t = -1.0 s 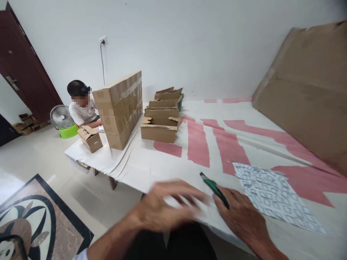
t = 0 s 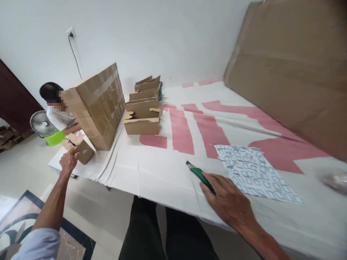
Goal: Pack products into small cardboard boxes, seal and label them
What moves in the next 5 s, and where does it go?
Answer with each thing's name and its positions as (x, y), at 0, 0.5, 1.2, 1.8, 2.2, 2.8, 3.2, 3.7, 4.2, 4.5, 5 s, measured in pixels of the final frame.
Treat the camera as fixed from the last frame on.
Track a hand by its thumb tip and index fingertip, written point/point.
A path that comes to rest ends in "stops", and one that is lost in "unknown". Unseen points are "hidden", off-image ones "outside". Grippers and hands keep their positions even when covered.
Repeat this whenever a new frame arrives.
small cardboard box: (79, 148) (118, 161) (135, 169) (158, 179) (162, 183) (162, 185) (162, 185) (160, 188) stops
green utility knife: (201, 177) (201, 177) (201, 177) (204, 183) (210, 193) (210, 199) (210, 205) stops
left hand: (78, 152)/(75, 149) (124, 176)/(117, 164) (116, 163)/(113, 157) (136, 191)/(129, 161) (143, 199)/(127, 163) (141, 195)/(132, 168) (140, 193)/(133, 167) (142, 194)/(132, 164) stops
right hand: (202, 183)/(198, 174) (201, 182)/(198, 173) (201, 181)/(196, 172) (204, 183)/(196, 173) (208, 188)/(198, 175) (208, 187)/(197, 176) (211, 171)/(203, 164) (132, 168)/(133, 172) (133, 169)/(135, 176) (132, 164)/(135, 171) (133, 162)/(136, 169)

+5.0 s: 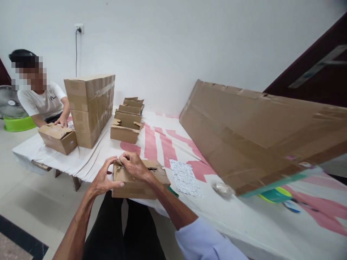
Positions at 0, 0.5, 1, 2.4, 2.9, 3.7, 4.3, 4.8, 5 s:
small cardboard box: (138, 181) (138, 181) (139, 180) (130, 175) (131, 175) stops
green utility knife: (171, 190) (171, 190) hidden (162, 175) (165, 176) (179, 175) (139, 163) (177, 181) (164, 190)
left hand: (124, 184)/(119, 159) (124, 189)/(116, 157) (125, 198)/(118, 165) (114, 184)/(106, 164) (112, 179)/(111, 166) (115, 179)/(113, 167) (115, 180)/(113, 160) (116, 180)/(113, 158) (115, 180)/(112, 158)
right hand: (121, 157)/(122, 164) (121, 158)/(123, 163) (133, 155)/(136, 161) (151, 169)/(147, 169) (158, 171)/(155, 166) (183, 181)/(181, 181) (145, 163)/(143, 165) (180, 187)/(177, 182) (168, 190)/(167, 184)

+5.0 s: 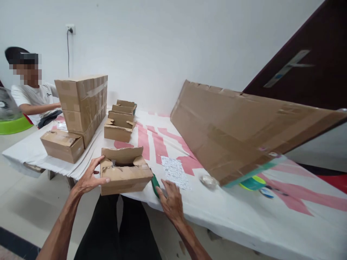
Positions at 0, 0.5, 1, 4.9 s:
left hand: (108, 178)/(105, 157) (109, 180)/(105, 157) (109, 171)/(107, 158) (109, 163)/(104, 154)
right hand: (158, 184)/(158, 180) (112, 161)/(115, 169) (116, 161)/(116, 165) (203, 172)/(205, 168)

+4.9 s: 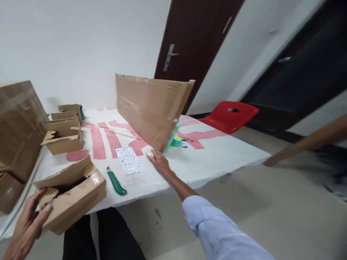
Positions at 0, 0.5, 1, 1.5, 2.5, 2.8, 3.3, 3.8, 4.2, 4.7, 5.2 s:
small cardboard box: (73, 195) (76, 196) (77, 197) (78, 199) (79, 202) (76, 203) (79, 206) (83, 205) (81, 204) (81, 199) (71, 215)
red snack packet: hidden hidden hidden (68, 212) (68, 212) (68, 212) (68, 212) (72, 212) (72, 207) (55, 185) (32, 201)
left hand: (48, 203)/(45, 191) (54, 216)/(45, 185) (54, 223)/(45, 185) (57, 227)/(46, 186) (58, 231)/(48, 189) (49, 236)/(47, 192) (59, 235)/(53, 192) (60, 236)/(56, 193) (59, 236)/(52, 191) (57, 214)/(44, 178) (20, 202)/(30, 184)
right hand: (149, 155)/(149, 150) (148, 158)/(150, 150) (92, 191)/(89, 183) (103, 207)/(95, 203) (98, 217)/(92, 213) (87, 201)/(85, 208) (82, 211)/(87, 203) (90, 197)/(90, 194) (85, 197)/(90, 196) (79, 168)/(90, 173) (64, 167)/(67, 164)

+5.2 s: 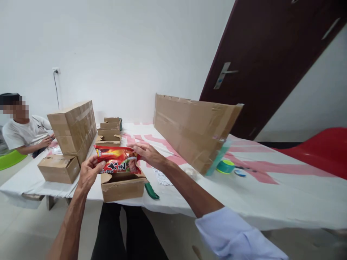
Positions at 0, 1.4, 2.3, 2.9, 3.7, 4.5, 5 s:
red snack packet: (118, 160) (117, 148) (115, 145) (115, 147) (113, 144) (72, 138) (85, 150)
left hand: (107, 161)/(106, 156) (116, 157)/(112, 147) (115, 157)/(108, 146) (116, 160)/(109, 148) (112, 154)/(104, 148) (77, 150)/(63, 146) (86, 159)/(77, 158)
right hand: (131, 149)/(126, 151) (122, 150)/(120, 149) (120, 151)/(120, 148) (121, 154)/(120, 151) (118, 152)/(118, 148) (139, 166)/(140, 165) (139, 166)/(137, 167)

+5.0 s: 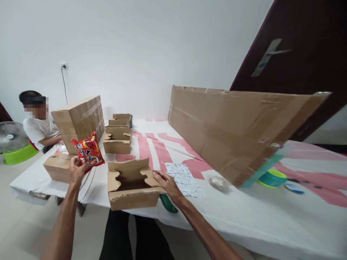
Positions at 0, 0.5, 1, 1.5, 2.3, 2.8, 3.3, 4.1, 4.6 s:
small cardboard box: (133, 188) (137, 184) (140, 187) (140, 187) (137, 187) (133, 186) (122, 178) (115, 161) (115, 160)
green utility knife: (168, 203) (168, 203) (168, 203) (168, 203) (168, 203) (168, 203) (168, 203) (168, 203) (163, 192)
red snack packet: (88, 151) (111, 152) (119, 144) stops
left hand: (91, 161)/(81, 158) (110, 162)/(104, 158) (118, 152)/(112, 149) (119, 151)/(114, 148) (117, 151)/(111, 147) (110, 208)/(107, 184) (107, 187)/(104, 185) (107, 171)/(100, 168) (122, 167)/(119, 173)
right hand: (151, 172)/(148, 172) (155, 172)/(150, 173) (156, 173)/(150, 173) (156, 173)/(150, 172) (156, 172)/(150, 174) (156, 172)/(148, 175) (146, 180)/(140, 175) (143, 172)/(140, 167) (164, 198)/(162, 190)

